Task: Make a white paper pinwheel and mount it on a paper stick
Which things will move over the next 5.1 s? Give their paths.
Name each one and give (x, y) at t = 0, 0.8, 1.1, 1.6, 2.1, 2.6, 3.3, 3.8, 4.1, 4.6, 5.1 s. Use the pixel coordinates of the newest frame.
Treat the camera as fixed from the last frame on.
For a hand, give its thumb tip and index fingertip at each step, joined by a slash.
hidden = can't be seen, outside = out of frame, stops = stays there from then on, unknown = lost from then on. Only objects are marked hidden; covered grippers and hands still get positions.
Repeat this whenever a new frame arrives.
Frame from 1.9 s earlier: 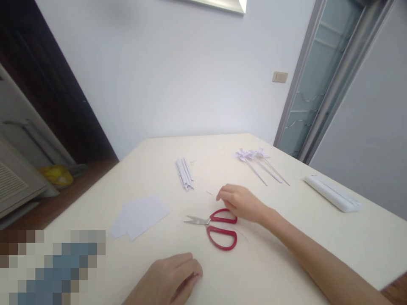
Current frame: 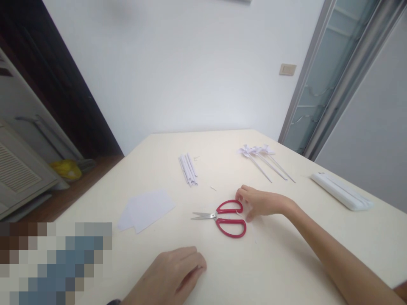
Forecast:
red-handled scissors: (223, 218) (220, 221) (224, 199) (255, 182) (252, 185) stops
thin white paper scraps: (245, 230) (245, 230) (245, 230) (245, 230) (245, 230) (245, 230) (214, 212) (210, 213) (206, 223) (206, 232) (207, 234)
left hand: (199, 267)/(203, 282) (199, 266)/(204, 280) (199, 266)/(202, 279) (199, 266)/(202, 280) (200, 266)/(204, 277) (200, 266)/(204, 278) (198, 264)/(203, 280) (193, 252)/(203, 250) (189, 249)/(201, 229) (192, 229)/(195, 226) (202, 235)/(206, 232)
right hand: (248, 220)/(240, 204) (228, 229)/(226, 214) (231, 205)/(230, 201) (257, 183)/(257, 180) (241, 195)/(244, 193) (228, 225)/(219, 200) (227, 205)/(222, 209) (217, 216)/(219, 207) (212, 220)/(209, 223) (236, 212)/(231, 213) (227, 223)/(219, 227)

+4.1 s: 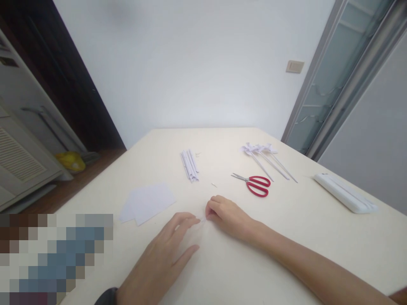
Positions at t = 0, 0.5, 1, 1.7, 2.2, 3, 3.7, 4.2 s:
white square paper sheet: (153, 203) (153, 203) (153, 203) (153, 203) (153, 203) (153, 203) (151, 197) (148, 196)
thin white paper scraps: (205, 219) (206, 227) (207, 229) (209, 238) (205, 236) (203, 239) (227, 197) (222, 199)
left hand: (189, 243)/(201, 224) (192, 224)/(195, 222) (202, 230)/(206, 227) (200, 234)/(206, 226) (198, 233)/(203, 228) (198, 233)/(201, 238) (170, 215)/(174, 206) (149, 212)/(158, 213)
right hand: (212, 216)/(209, 219) (236, 210)/(231, 210) (226, 219)/(219, 224) (222, 225)/(213, 216) (215, 230)/(210, 231) (210, 237)/(209, 237) (239, 196)/(238, 203) (230, 196)/(229, 203)

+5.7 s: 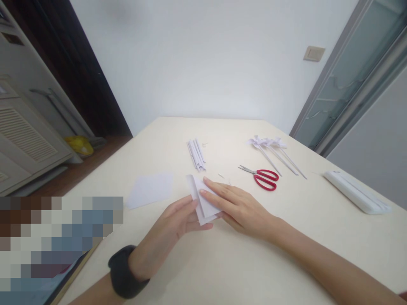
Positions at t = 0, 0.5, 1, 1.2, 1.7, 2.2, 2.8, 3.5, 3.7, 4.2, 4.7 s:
white square paper sheet: (205, 200) (207, 204) (213, 211) (214, 211) (214, 211) (214, 211) (215, 211) (219, 214) (219, 215) (220, 217) (224, 225)
left hand: (201, 199)/(212, 195) (211, 211)/(215, 195) (215, 221)/(219, 216) (218, 231)/(222, 219) (220, 234)/(224, 223) (220, 235)/(224, 224) (220, 234)/(224, 225) (218, 229)/(220, 218) (217, 229)/(220, 218) (217, 233)/(223, 224) (218, 240)/(225, 238)
right hand: (219, 213)/(203, 193) (215, 226)/(206, 191) (219, 221)/(219, 219) (220, 220)/(223, 219) (219, 222)/(226, 218) (220, 223)/(224, 217) (219, 223)/(223, 218) (222, 211)/(227, 214) stops

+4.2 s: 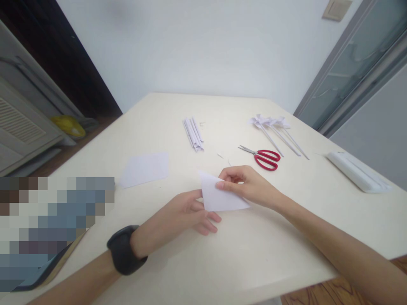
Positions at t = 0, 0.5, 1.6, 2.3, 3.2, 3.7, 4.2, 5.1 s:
white square paper sheet: (218, 195) (223, 203) (228, 217) (229, 223) (229, 229) (219, 204) (210, 185) (195, 195)
left hand: (215, 211)/(221, 203) (215, 218)/(223, 216) (222, 236)/(229, 236) (222, 242)/(230, 242) (218, 243)/(230, 237) (212, 217)/(218, 216) (203, 200)/(213, 196) (197, 180)/(204, 175)
right hand: (219, 186)/(225, 193) (218, 188)/(227, 194) (217, 190)/(225, 196) (219, 185)/(224, 195) (222, 186)/(230, 192) (218, 188)/(230, 199) (219, 184)/(229, 199) (229, 178)/(219, 181)

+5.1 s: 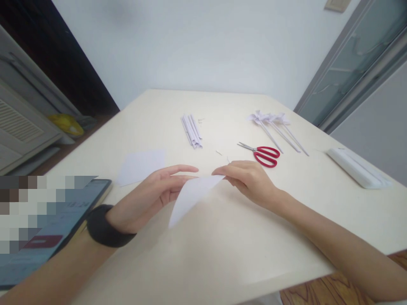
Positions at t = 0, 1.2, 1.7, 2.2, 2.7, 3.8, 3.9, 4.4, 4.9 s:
white square paper sheet: (193, 192) (195, 190) (199, 171) (208, 172) (211, 174) (223, 160) (234, 148) (223, 158) (222, 159)
left hand: (194, 177)/(202, 172) (195, 175)/(199, 177) (195, 175)/(200, 172) (202, 184)/(207, 188) (204, 188)/(203, 191) (203, 184)/(203, 176) (201, 181)/(203, 175) (204, 188)/(203, 204) (202, 185)/(208, 202)
right hand: (227, 175)/(217, 178) (219, 182)/(221, 190) (224, 170)/(223, 181) (211, 190)/(213, 196) (221, 191)/(236, 206) (231, 168)/(246, 187) (242, 154)/(256, 174) (231, 168)/(242, 188) (228, 171)/(239, 193)

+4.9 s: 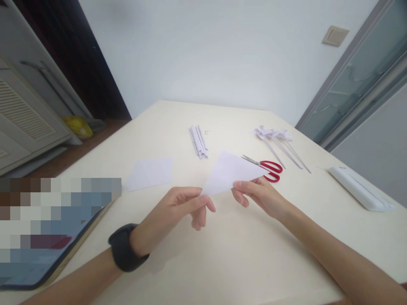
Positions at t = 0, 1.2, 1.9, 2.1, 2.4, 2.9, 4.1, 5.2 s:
red-handled scissors: (266, 168) (266, 168) (261, 171) (260, 173) (259, 171) (228, 194) (221, 212) (219, 211)
white square paper sheet: (230, 172) (209, 203) (184, 174) (184, 174) (181, 170) (165, 166) (163, 177) hidden
left hand: (210, 196)/(215, 213) (211, 209)/(213, 221) (208, 193)/(210, 201) (207, 194)/(208, 196) (211, 195)/(212, 190) (199, 183)/(201, 199) (202, 191)/(195, 207) unknown
right hand: (235, 184)/(245, 206) (223, 232)/(219, 230) (262, 172)/(265, 170) (261, 174)/(266, 172) (258, 173)/(259, 171) (227, 200)/(221, 193) (216, 214)/(204, 211) (214, 218)/(208, 213)

